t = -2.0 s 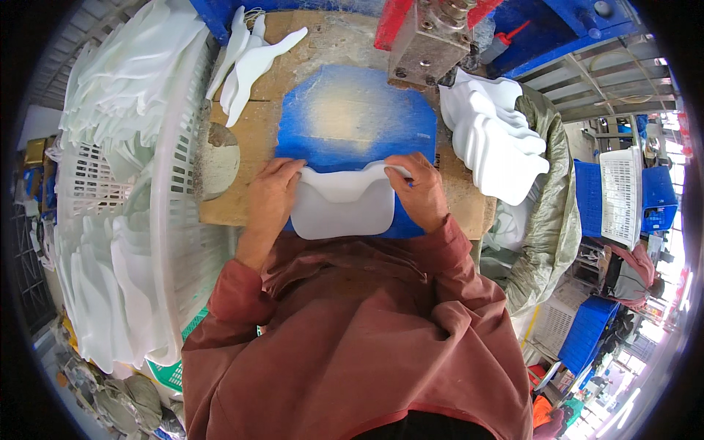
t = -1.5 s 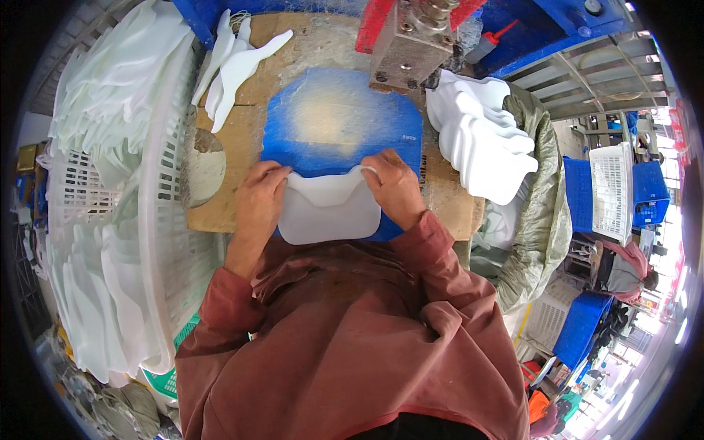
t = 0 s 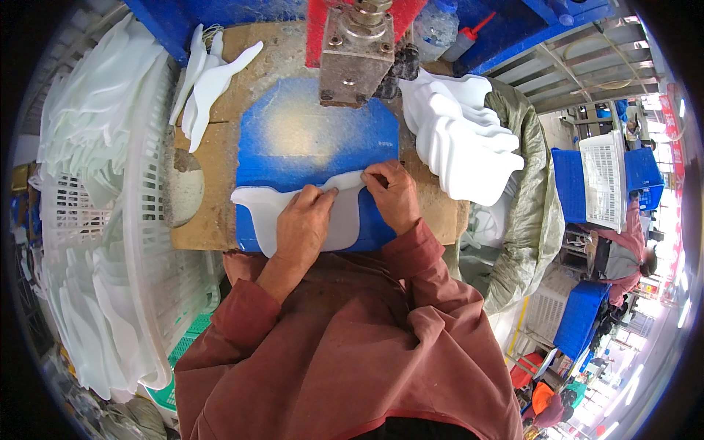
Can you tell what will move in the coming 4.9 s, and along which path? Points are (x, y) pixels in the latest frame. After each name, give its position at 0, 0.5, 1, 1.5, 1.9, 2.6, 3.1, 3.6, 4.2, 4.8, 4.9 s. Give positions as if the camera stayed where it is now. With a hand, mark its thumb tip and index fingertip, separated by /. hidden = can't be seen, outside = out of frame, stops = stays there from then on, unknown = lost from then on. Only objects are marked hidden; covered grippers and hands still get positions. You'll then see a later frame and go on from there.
white fabric panel with foam strip: (311, 209) (314, 208) (321, 200) (312, 220) (320, 217) (233, 212) (84, 202) hidden hidden hidden hidden
white winged fabric panel: (485, 168) (485, 168) (485, 168) (485, 168) (485, 168) (485, 168) (485, 168) (485, 168) (478, 146) (347, 176) (329, 194)
left hand: (328, 206)/(334, 191) (342, 199)/(345, 188) (344, 191)/(338, 173) (335, 207)/(338, 189) (284, 223)/(278, 211) (248, 222)/(244, 198) (73, 194)/(73, 180) (105, 196)/(102, 181) (183, 176)/(193, 146) (326, 201)/(321, 181) (301, 207)/(294, 177)
right hand: (366, 177)/(370, 171) (378, 172)/(385, 171) (375, 172)/(372, 165) (376, 199)/(371, 188) (381, 208)/(375, 196) (318, 204)/(311, 182) (323, 227)/(308, 213) (458, 179)/(483, 153) (483, 188)/(482, 160) (356, 255)/(343, 232) (391, 233)/(403, 201)

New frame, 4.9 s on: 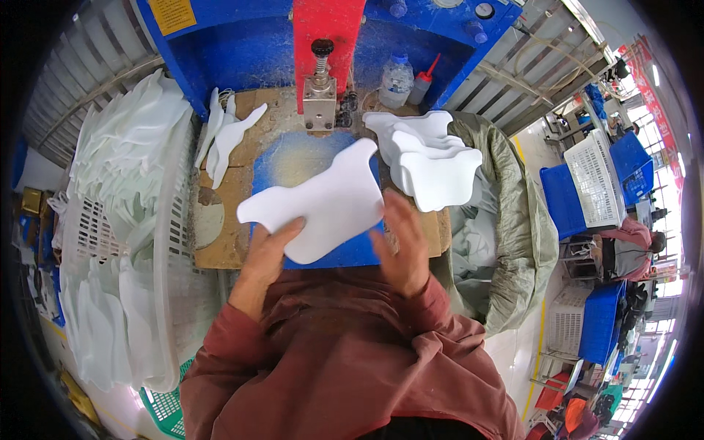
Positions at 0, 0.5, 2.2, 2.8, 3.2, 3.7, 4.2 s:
white winged fabric panel: (322, 210) (272, 218) (336, 171) (373, 191) (387, 196) (333, 238) (326, 239)
curved white foam strip: (229, 137) (229, 137) (229, 137) (229, 137) (229, 137) (229, 137) (214, 150)
left hand: (302, 222)/(296, 203) (235, 225)/(228, 204) (283, 167)/(283, 147) (322, 184)/(321, 160) (338, 189)/(339, 166) (229, 181)/(219, 169) (209, 177)/(204, 165)
right hand: (372, 234)/(376, 206) (324, 183)/(316, 178) (397, 144)/(392, 135) (432, 174)/(430, 163) (442, 182)/(437, 175) (374, 223)/(372, 217) (366, 230)/(370, 222)

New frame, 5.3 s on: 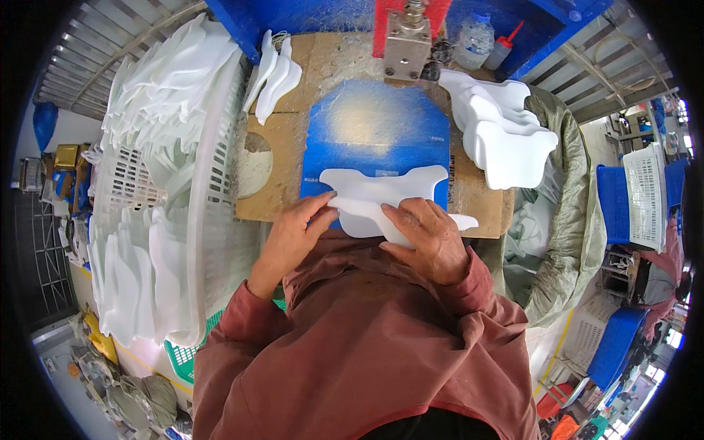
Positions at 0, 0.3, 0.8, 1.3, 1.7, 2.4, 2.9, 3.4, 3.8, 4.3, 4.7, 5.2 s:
white winged fabric panel: (383, 194) (366, 211) (369, 213) (369, 212) (386, 216) (389, 215) (383, 207) (380, 205) (381, 205) (378, 205) (388, 206) (387, 205)
curved white foam strip: (391, 218) (376, 190) (376, 185) (376, 184) (385, 191) (388, 188) (380, 185) (383, 185) (385, 184) (383, 187) (387, 183) (393, 185)
left hand: (333, 215)/(331, 197) (322, 185)/(323, 175) (322, 180)/(320, 173) (330, 175)/(327, 165) (353, 187)/(355, 171) (357, 192)/(356, 179) (398, 197)/(403, 177) (407, 201)/(411, 181) (406, 204)/(411, 182) (404, 205)/(408, 184) (393, 190)/(398, 175) (383, 186)/(389, 163)
right hand: (392, 244)/(388, 206) (378, 221)/(370, 189) (371, 207)/(364, 178) (369, 201)/(362, 178) (415, 203)/(416, 185) (428, 175)/(427, 169) (425, 173)/(426, 167) (443, 179)/(445, 175) (443, 177)/(445, 173) (438, 176)/(441, 174) (428, 168)/(433, 167) (417, 168)/(416, 158)

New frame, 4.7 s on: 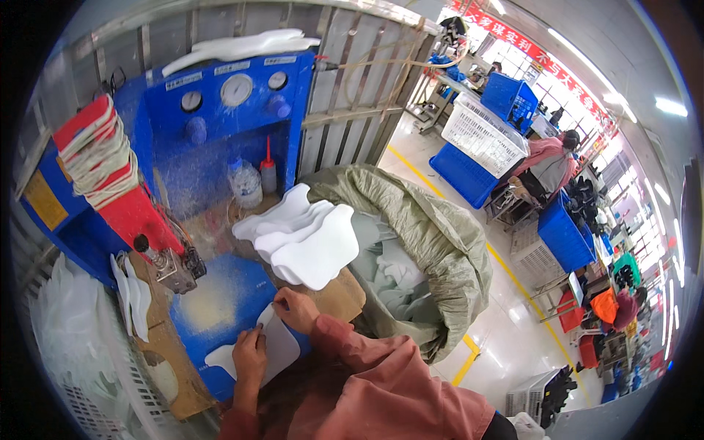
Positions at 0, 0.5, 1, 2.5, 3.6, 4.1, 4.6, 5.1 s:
white winged fabric panel: (320, 251) (320, 251) (320, 251) (317, 252) (237, 318) (217, 355) (195, 346) (222, 308)
left hand: (261, 338)/(258, 325) (251, 342)/(242, 324) (225, 375)/(219, 364) (89, 403)/(86, 407) (212, 349)/(209, 339) (193, 374)/(185, 361) (163, 359)/(154, 343) (187, 321)/(183, 307)
right hand: (274, 305)/(278, 301) (262, 314)/(257, 307) (279, 297)/(266, 288) (304, 300)/(297, 283) (278, 373)/(260, 360) (233, 318)/(227, 317) (214, 305)/(204, 301) (249, 267)/(241, 264)

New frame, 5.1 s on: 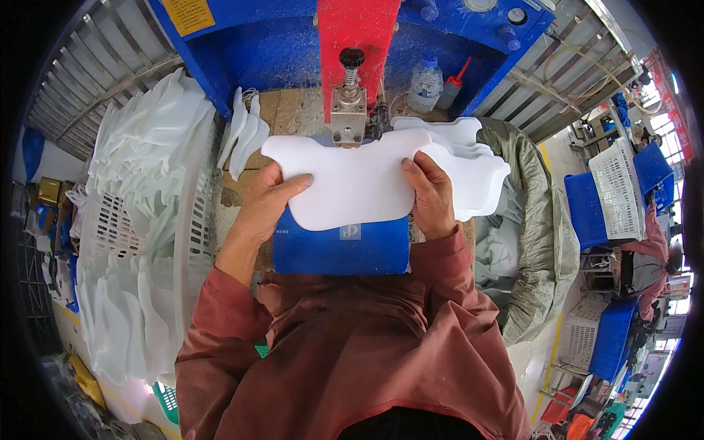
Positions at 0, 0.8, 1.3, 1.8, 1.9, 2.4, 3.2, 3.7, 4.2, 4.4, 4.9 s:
white winged fabric panel: (349, 185) (357, 180) (392, 198) (411, 207) (402, 211) (360, 252) (349, 252) (345, 241) (345, 241) (345, 241) (336, 262)
curved white foam strip: (253, 134) (253, 134) (253, 134) (253, 134) (253, 134) (255, 138) (277, 139) (347, 270) (343, 267) (344, 259) (339, 240)
left hand: (307, 179)/(309, 163) (304, 166)/(308, 152) (340, 186)/(341, 163) (360, 194)/(362, 178) (345, 199)/(349, 188) (229, 148)/(229, 136) (242, 178)/(245, 160) (315, 273)/(325, 255) (302, 264)/(301, 250) (298, 260)/(298, 248) (293, 242)/(290, 232)
right hand: (408, 161)/(398, 154) (418, 156)/(411, 152) (450, 183)/(443, 178) (464, 199)/(458, 195) (456, 206)/(448, 201) (409, 236)/(409, 229) (376, 242)/(372, 221) (360, 291)/(345, 260) (357, 294)/(339, 260) (355, 284)/(339, 249) (343, 262)/(332, 233)

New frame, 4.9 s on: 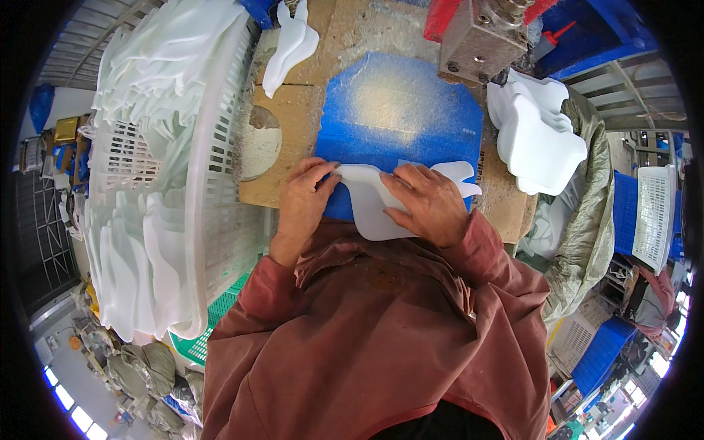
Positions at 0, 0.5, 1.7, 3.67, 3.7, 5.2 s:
white winged fabric panel: (385, 211) (385, 212) (403, 213) (402, 205) stops
curved white foam strip: (396, 188) (396, 186) (407, 193) (410, 186) (411, 186) (403, 183)
left hand: (336, 178)/(333, 166) (338, 175)/(335, 164) (373, 176)/(377, 163) (426, 197)/(434, 185) (426, 197)/(434, 185) (429, 192)/(433, 178)
right hand: (394, 213)/(387, 178) (392, 204)/(387, 176) (424, 198)/(426, 181) (465, 185)/(467, 178) (465, 186)/(468, 180) (469, 172)/(472, 169)

